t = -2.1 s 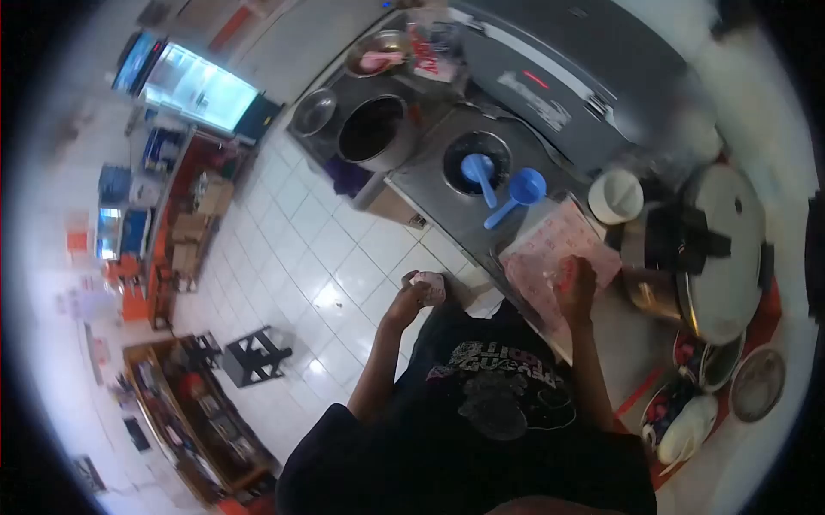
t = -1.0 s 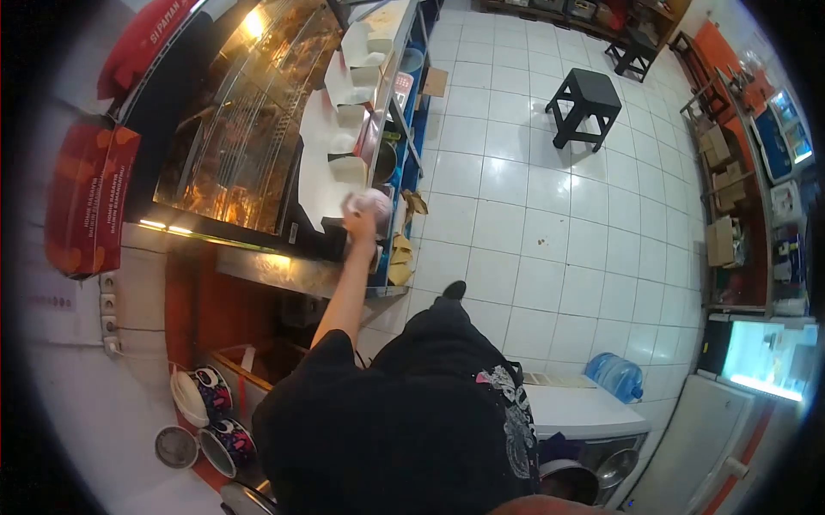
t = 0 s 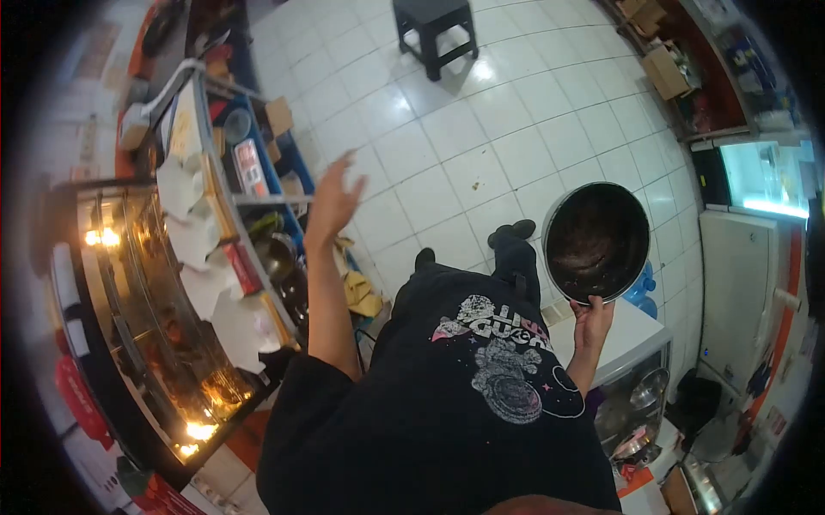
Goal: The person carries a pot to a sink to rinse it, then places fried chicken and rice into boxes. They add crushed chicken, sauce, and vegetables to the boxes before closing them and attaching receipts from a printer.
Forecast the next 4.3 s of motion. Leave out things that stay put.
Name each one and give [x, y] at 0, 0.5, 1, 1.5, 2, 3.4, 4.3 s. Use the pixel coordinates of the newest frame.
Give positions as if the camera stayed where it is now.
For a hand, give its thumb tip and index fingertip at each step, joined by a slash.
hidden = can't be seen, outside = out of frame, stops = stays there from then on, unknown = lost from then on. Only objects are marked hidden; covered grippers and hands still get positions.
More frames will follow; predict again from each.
dark metal pot: [596, 243] [713, 190] [757, 234] [749, 332] [729, 407] [649, 510] hidden
left hand: [362, 179]/[350, 153] [482, 208]/[476, 209] [655, 99]/[652, 101] [739, 239]/[736, 242] [728, 273]/[724, 268] [669, 456]/[668, 455] unknown
right hand: [591, 295]/[602, 281] [705, 233]/[708, 229] [742, 252]/[743, 260] [738, 330]/[730, 343] [721, 403]/[715, 410] [647, 505]/[639, 510] unknown

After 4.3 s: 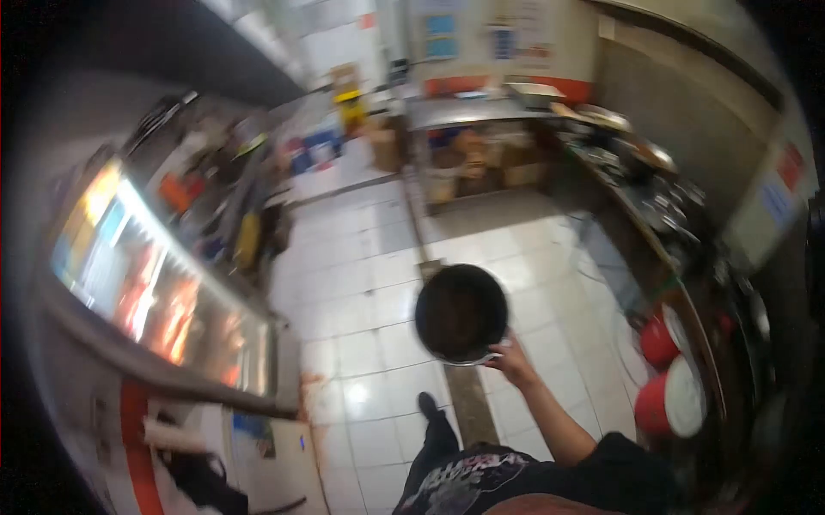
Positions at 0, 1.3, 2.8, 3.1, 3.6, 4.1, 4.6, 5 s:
dark metal pot: hidden [241, 177] [206, 220] [207, 216] [212, 176] [240, 174] [250, 189] [226, 170]

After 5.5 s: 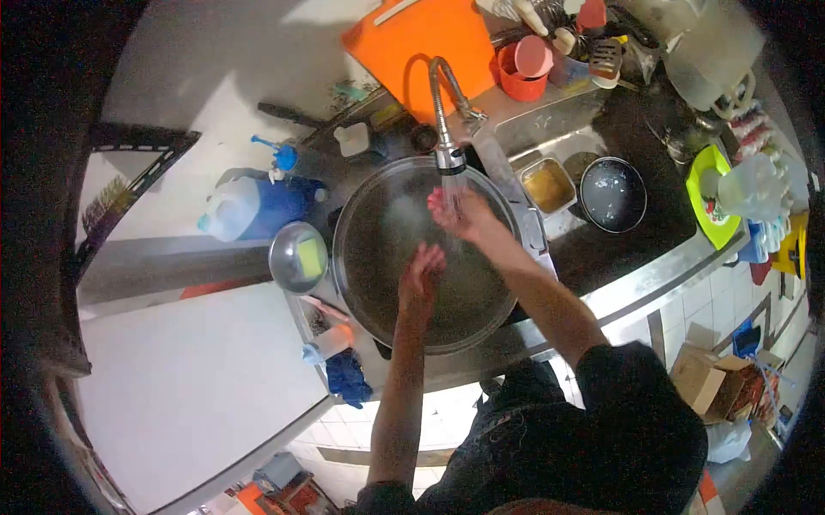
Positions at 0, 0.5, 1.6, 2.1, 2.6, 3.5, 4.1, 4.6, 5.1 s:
left hand: [419, 257]/[430, 247] [448, 264]/[444, 247] [360, 500]/[373, 502] [344, 508]/[341, 506] [393, 514]/[397, 511] [300, 502]/[303, 500] [279, 491]/[281, 490] [215, 450]/[216, 449] [241, 461]/[245, 463]
right hand: [447, 192]/[446, 187] [475, 130]/[479, 111] [334, 445]/[341, 441] [378, 409]/[384, 405] [301, 462]/[301, 459] [262, 481]/[263, 478] [233, 450]/[233, 449] [214, 421]/[215, 420] [196, 429]/[195, 428]

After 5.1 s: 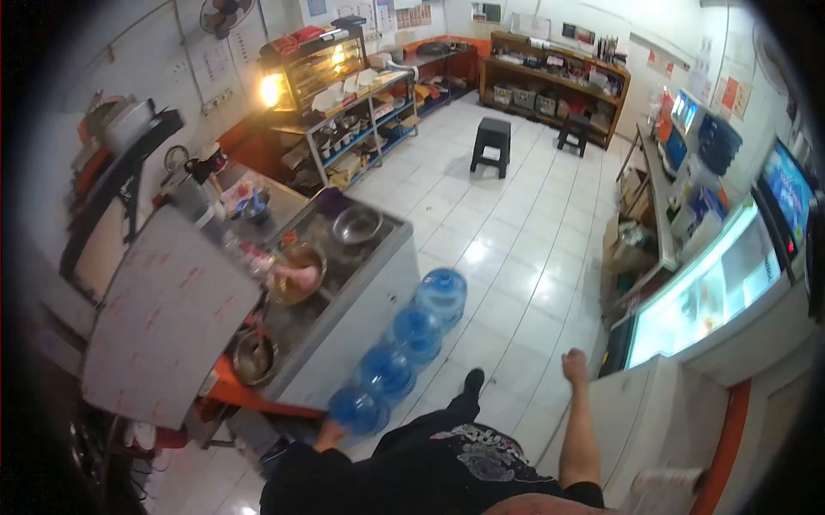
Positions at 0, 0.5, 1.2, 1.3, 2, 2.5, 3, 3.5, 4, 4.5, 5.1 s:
left hand: [353, 424]/[345, 421] [502, 253]/[481, 241] [442, 263]/[431, 265] [450, 272]/[443, 274] [423, 151]/[420, 160] [404, 142]/[404, 153] [388, 128]/[388, 137] [377, 78]/[373, 81] [378, 58]/[376, 57] [370, 58]/[369, 57] [346, 67]/[343, 66]
right hand: [559, 361]/[566, 364] [581, 334]/[587, 336] [512, 159]/[513, 155] [502, 150]/[505, 150] [493, 145]/[494, 149] [447, 128]/[448, 133] [375, 70]/[372, 70] [372, 62]/[372, 61] [385, 55]/[384, 55] [363, 55]/[357, 58] [347, 65]/[340, 74]

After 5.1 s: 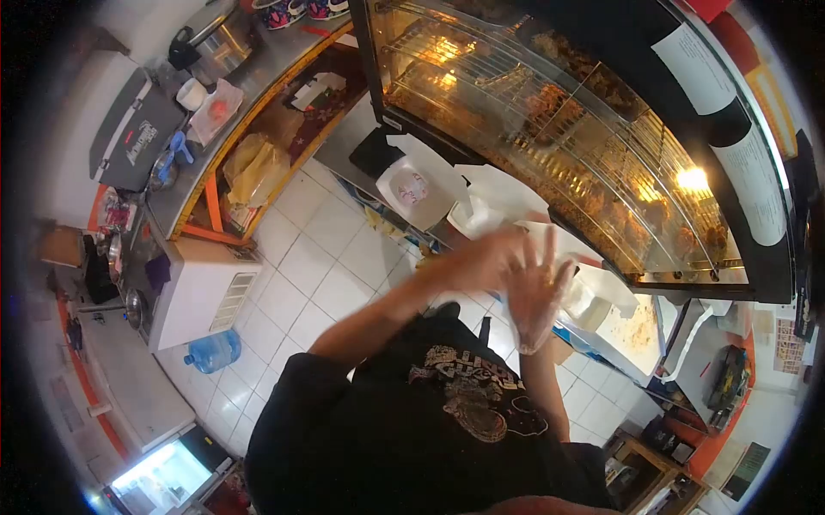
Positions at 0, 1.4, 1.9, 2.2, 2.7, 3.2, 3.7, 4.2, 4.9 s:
large fried chicken piece: hidden hidden hidden hidden hidden [427, 112] [394, 177] [389, 179] [381, 162]
left hand: [522, 275]/[531, 256] [346, 209]/[356, 195] [394, 195]/[404, 180] [396, 201]/[406, 182] [401, 208]/[406, 179] [390, 195]/[395, 176] [385, 192]/[382, 176] [384, 194]/[383, 178] [390, 186]/[393, 171]
right hand: [578, 265]/[546, 227] [493, 53]/[511, 44] [411, 211]/[433, 190] [420, 169]/[430, 160] [457, 60]/[466, 53] [411, 132]/[436, 117] [392, 190]/[389, 170] [384, 186]/[389, 176] [388, 165]/[396, 155]

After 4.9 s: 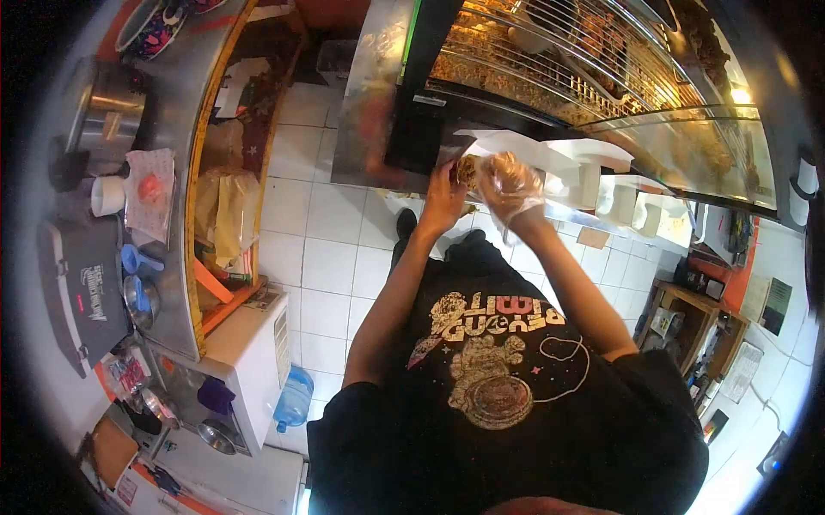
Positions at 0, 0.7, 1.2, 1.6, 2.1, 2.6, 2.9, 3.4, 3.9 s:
large fried chicken piece: [469, 170] [471, 164] [473, 167] [490, 158] [482, 158] [479, 161] stops
left hand: [464, 183]/[453, 160] [456, 161]/[457, 160] [451, 161]/[452, 163] [459, 169]/[459, 158] [457, 173]/[457, 160] [460, 175]/[460, 159] [464, 176]/[463, 155] [460, 177]/[454, 146] [457, 175]/[452, 145]
right hand: [481, 172]/[485, 156] [475, 181]/[480, 158] [468, 178]/[473, 157] [485, 176]/[490, 142] [474, 165]/[477, 137] [477, 176]/[479, 152] [481, 189]/[494, 158] [469, 176]/[489, 138] [474, 175]/[487, 139]

